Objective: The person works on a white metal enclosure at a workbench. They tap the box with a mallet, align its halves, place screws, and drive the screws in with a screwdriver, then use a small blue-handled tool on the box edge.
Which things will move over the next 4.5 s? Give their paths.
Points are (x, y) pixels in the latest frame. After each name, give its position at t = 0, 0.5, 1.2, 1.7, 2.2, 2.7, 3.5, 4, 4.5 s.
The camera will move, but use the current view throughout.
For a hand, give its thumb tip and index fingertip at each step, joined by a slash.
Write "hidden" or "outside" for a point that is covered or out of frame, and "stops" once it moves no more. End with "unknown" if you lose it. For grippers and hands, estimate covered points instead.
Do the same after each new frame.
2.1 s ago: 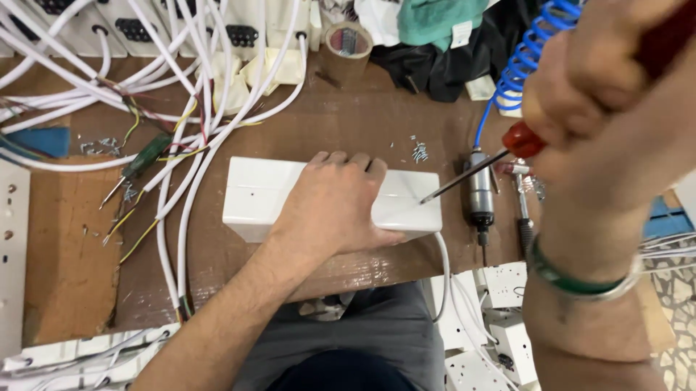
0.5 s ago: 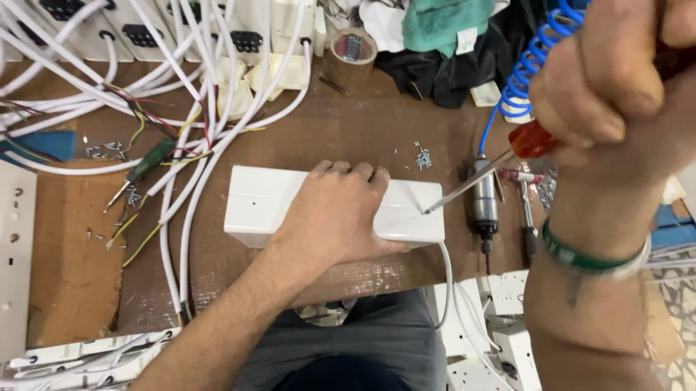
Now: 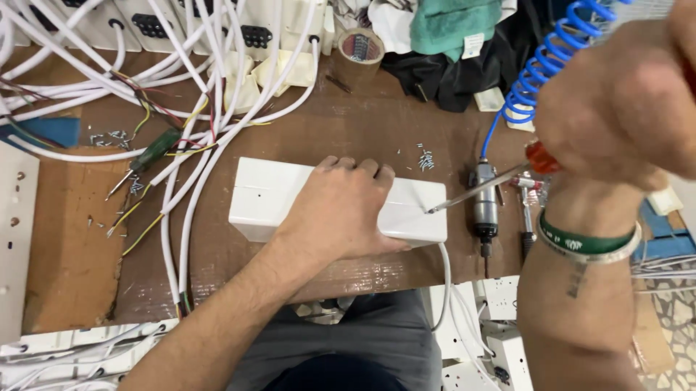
red-handled screwdriver: (543, 159) (545, 150) (568, 185) (576, 177) (541, 144) (550, 128) (585, 150) (604, 171) (573, 163)
left hand: (404, 248)/(375, 177) (400, 246)/(372, 173) (415, 246)/(393, 176) (400, 258)/(392, 186) (410, 252)/(383, 181) (413, 255)/(388, 182) (407, 252)/(386, 180) (396, 251)/(377, 185) (393, 250)/(379, 176)
right hand: outside outside outside/(688, 73) outside outside outside/(677, 52) outside/(602, 74) outside/(606, 48) outside

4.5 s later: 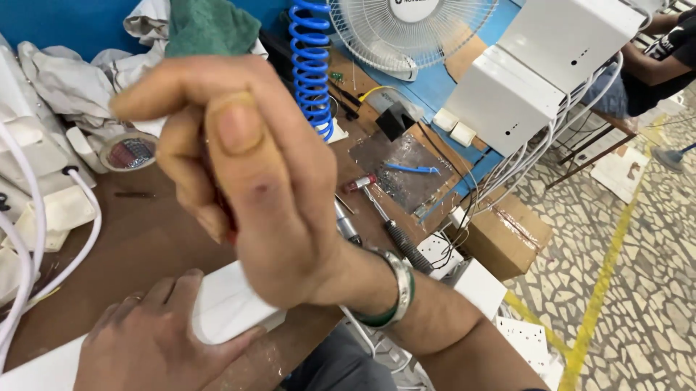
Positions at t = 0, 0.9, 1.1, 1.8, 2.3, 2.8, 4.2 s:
red-handled screwdriver: (227, 228) (213, 263) (209, 255) (189, 219) (216, 278) (236, 225) (235, 217)
left hand: (250, 331)/(194, 274) (252, 345)/(196, 284) (250, 342)/(196, 285) (249, 338)/(198, 273) (254, 330)/(199, 284) (268, 331)/(213, 275) (258, 330)/(202, 282)
right hand: (176, 52)/(140, 72) (85, 109)/(42, 148) (85, 126)/(105, 207) (122, 113)/(181, 218) (212, 185)/(254, 249) (223, 107)/(233, 187) (215, 75)/(158, 100)

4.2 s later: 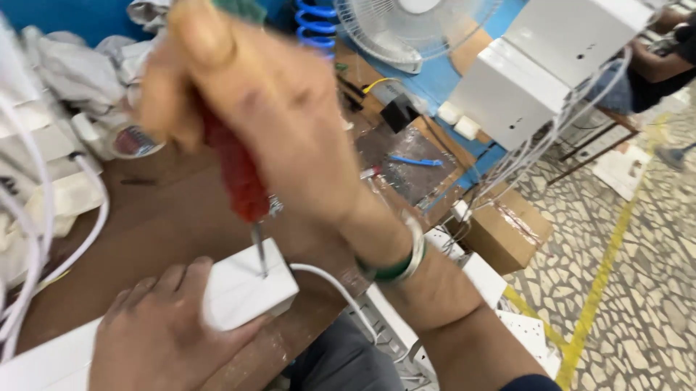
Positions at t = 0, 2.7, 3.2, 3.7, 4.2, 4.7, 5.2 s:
red-handled screwdriver: (249, 201) hidden hidden (218, 210) (219, 219) (236, 199) (240, 207)
white metal enclosure with cable: (152, 337) (152, 337) (152, 337) (152, 337) (161, 324) (149, 331) (148, 332)

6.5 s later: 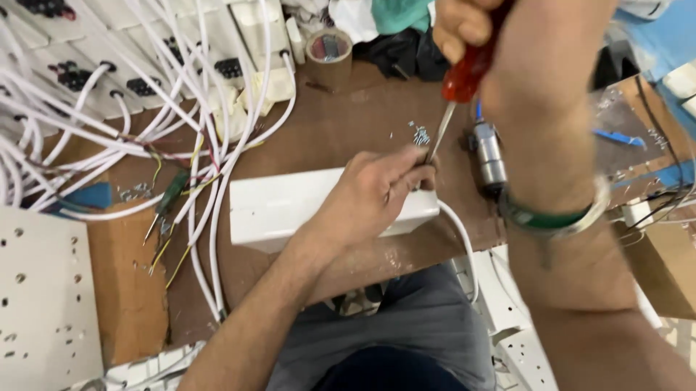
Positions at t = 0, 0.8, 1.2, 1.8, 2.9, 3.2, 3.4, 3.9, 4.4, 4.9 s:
red-handled screwdriver: (461, 83) (443, 122) (435, 148) (422, 118) (423, 126) (416, 117) (419, 114) (463, 108) (452, 132) (446, 128)
white metal enclosure with cable: (333, 206) (322, 215) stops
left hand: (425, 177)/(430, 164) (415, 184)/(426, 167) (416, 190)/(421, 166) (418, 181)/(425, 169) (407, 188)/(418, 175) (408, 185)/(418, 171) (405, 186)/(416, 174) (403, 190)/(416, 165) (415, 191)/(421, 176) (410, 189)/(418, 169)
right hand: outside/(509, 36) outside/(532, 74) outside/(529, 88) outside/(492, 23) (485, 25)/(466, 78) outside/(459, 52) outside/(478, 18) (535, 4)/(508, 64) outside/(554, 45) outside/(511, 61)

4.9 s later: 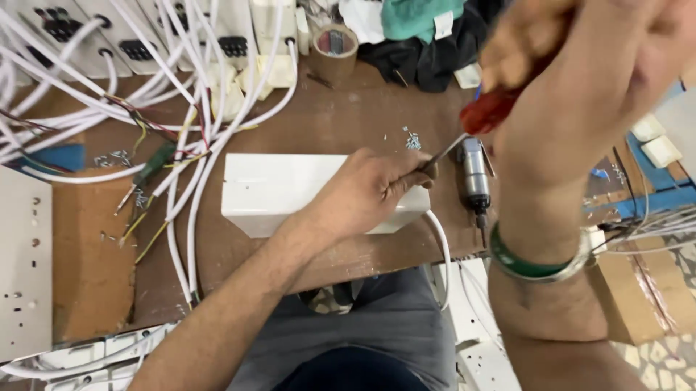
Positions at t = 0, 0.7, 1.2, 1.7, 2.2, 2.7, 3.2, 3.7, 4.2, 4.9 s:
red-handled screwdriver: (484, 114) (444, 105) (442, 134) (462, 104) (478, 104) (426, 124) (476, 137) (463, 101) (491, 91) (515, 101)
left hand: (423, 179)/(432, 161) (418, 181)/(429, 171) (414, 182)/(424, 173) (416, 183)/(429, 168) (416, 187)/(426, 163) (410, 195)/(423, 185) (386, 196)/(397, 187) (430, 189)/(438, 179) (433, 184)/(428, 171) (421, 196)/(424, 162)
right hand: outside/(554, 57) outside/(472, 53) outside/(472, 25) outside/(513, 24) outside/(546, 52) (400, 33)/(402, 11) outside outside/(480, 58) outside/(524, 9) outside/(538, 30)

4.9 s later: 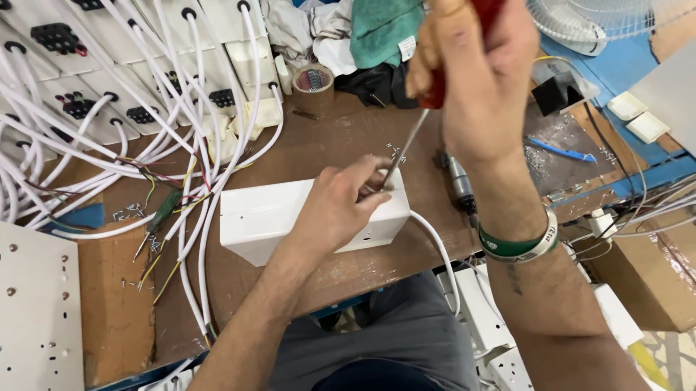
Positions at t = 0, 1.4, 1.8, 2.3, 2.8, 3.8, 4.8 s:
red-handled screwdriver: (434, 96) (588, 205) (503, 182) (433, 180) stops
small blue-handled tool: (560, 151) (560, 151) (560, 151) (560, 151) (560, 151) (559, 151) (579, 155)
left hand: (390, 195)/(386, 163) (138, 254)/(121, 235) (264, 202)/(241, 181) (302, 210)/(284, 196) (305, 211)/(287, 195) (289, 212)/(272, 197) (284, 213)/(266, 201)
right hand: (438, 11)/(431, 37) (611, 197)/(592, 193) (487, 169)/(493, 162) (428, 190)/(436, 181) (409, 167)/(416, 166) (570, 155)/(568, 156) (540, 153)/(536, 144)

